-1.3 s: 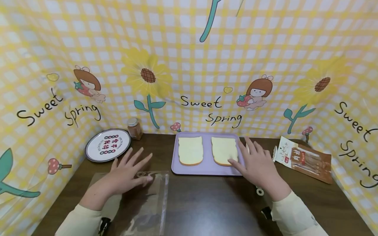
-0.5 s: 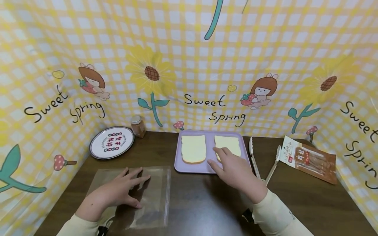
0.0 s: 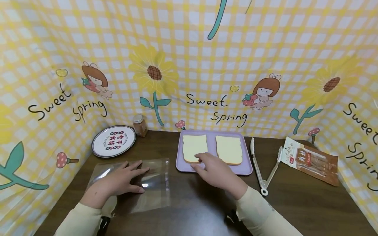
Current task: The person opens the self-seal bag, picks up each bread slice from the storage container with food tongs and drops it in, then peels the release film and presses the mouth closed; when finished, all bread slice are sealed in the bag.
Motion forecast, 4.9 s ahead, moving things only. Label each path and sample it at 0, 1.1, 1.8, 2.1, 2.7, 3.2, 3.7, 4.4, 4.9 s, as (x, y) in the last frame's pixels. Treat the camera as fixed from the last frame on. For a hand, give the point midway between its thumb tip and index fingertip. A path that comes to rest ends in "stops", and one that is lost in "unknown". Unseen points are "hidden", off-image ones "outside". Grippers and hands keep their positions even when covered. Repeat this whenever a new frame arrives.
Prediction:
clear self-seal plastic bag: (131, 186) (133, 180) (133, 180) (133, 180) (133, 180) (133, 180) (133, 180) (136, 178) (133, 183)
right hand: (187, 160) (159, 160) (157, 153) (156, 150) (154, 151) (157, 153) (158, 159) (151, 168) (149, 168)

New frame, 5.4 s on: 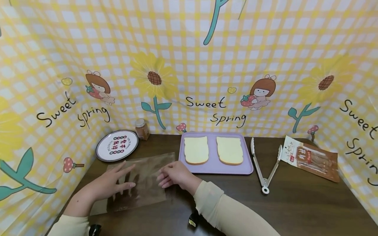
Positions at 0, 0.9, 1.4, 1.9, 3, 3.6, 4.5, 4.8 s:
clear self-seal plastic bag: (135, 184) (137, 183) (137, 182) (139, 180) (141, 181) (143, 179) stops
left hand: (131, 174) (133, 173) (132, 166) (134, 169) (146, 163) (151, 161) stops
right hand: (154, 170) (153, 171) (153, 166) (152, 162) (151, 159) (152, 159) (176, 152) (207, 144)

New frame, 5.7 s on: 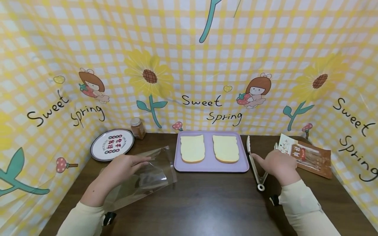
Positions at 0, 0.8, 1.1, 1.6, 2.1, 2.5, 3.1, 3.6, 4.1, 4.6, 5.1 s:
white-tipped metal food tongs: (262, 164) (262, 163) (263, 163) (264, 161) (267, 159) (268, 157) (268, 156) (269, 156) (265, 147) (232, 150) (206, 157)
right hand: (256, 157) (250, 157) (254, 154) (257, 153) (260, 153) (262, 151) (263, 147) (263, 146) (255, 139) (224, 144) (202, 151)

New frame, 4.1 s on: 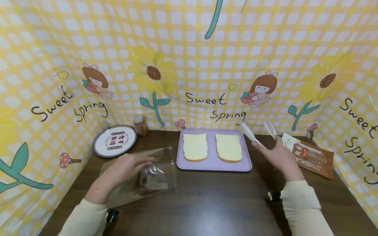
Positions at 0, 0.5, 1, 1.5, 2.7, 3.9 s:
white-tipped metal food tongs: (269, 147) (235, 149) (209, 156) (202, 161) (203, 167) (203, 167)
right hand: (259, 139) (227, 143) (204, 150) (197, 155) (197, 162) (198, 163)

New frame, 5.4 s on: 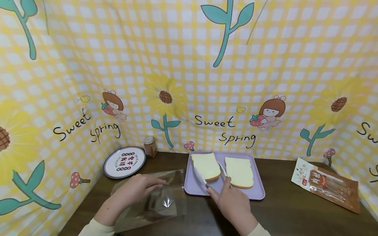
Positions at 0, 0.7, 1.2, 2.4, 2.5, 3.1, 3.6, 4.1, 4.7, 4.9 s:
clear self-seal plastic bag: (149, 200) (148, 200) (147, 200) (148, 197) (147, 196) (143, 196) stops
white-tipped metal food tongs: (218, 189) (224, 187) (229, 185) (238, 189) (238, 188) (235, 192) (231, 197) (226, 197) (222, 198) (220, 198)
white bread slice: (206, 167) (207, 164) (210, 162) (206, 172) (207, 171) (201, 181) (199, 192) (194, 196) (191, 198) (190, 198)
left hand: (158, 183) (157, 184) (155, 184) (156, 180) (156, 180) (150, 181) (150, 183) (152, 184) stops
right hand: (212, 182) (217, 181) (223, 183) (230, 189) (230, 189) (228, 192) (226, 197) (221, 198) (216, 196) (214, 196)

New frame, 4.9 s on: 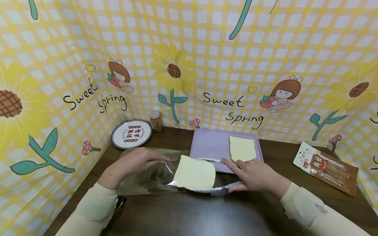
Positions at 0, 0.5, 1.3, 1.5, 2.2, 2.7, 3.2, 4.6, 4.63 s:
white-tipped metal food tongs: (223, 176) (218, 172) (214, 169) (214, 170) (214, 171) (211, 171) (209, 170) (205, 170) (205, 170)
white bread slice: (194, 174) (191, 172) (186, 170) (187, 171) (187, 172) (185, 173) (183, 173) (179, 173) (179, 173)
right hand: (218, 174) (215, 170) (210, 167) (211, 167) (211, 168) (209, 167) (207, 166) (203, 167) (203, 167)

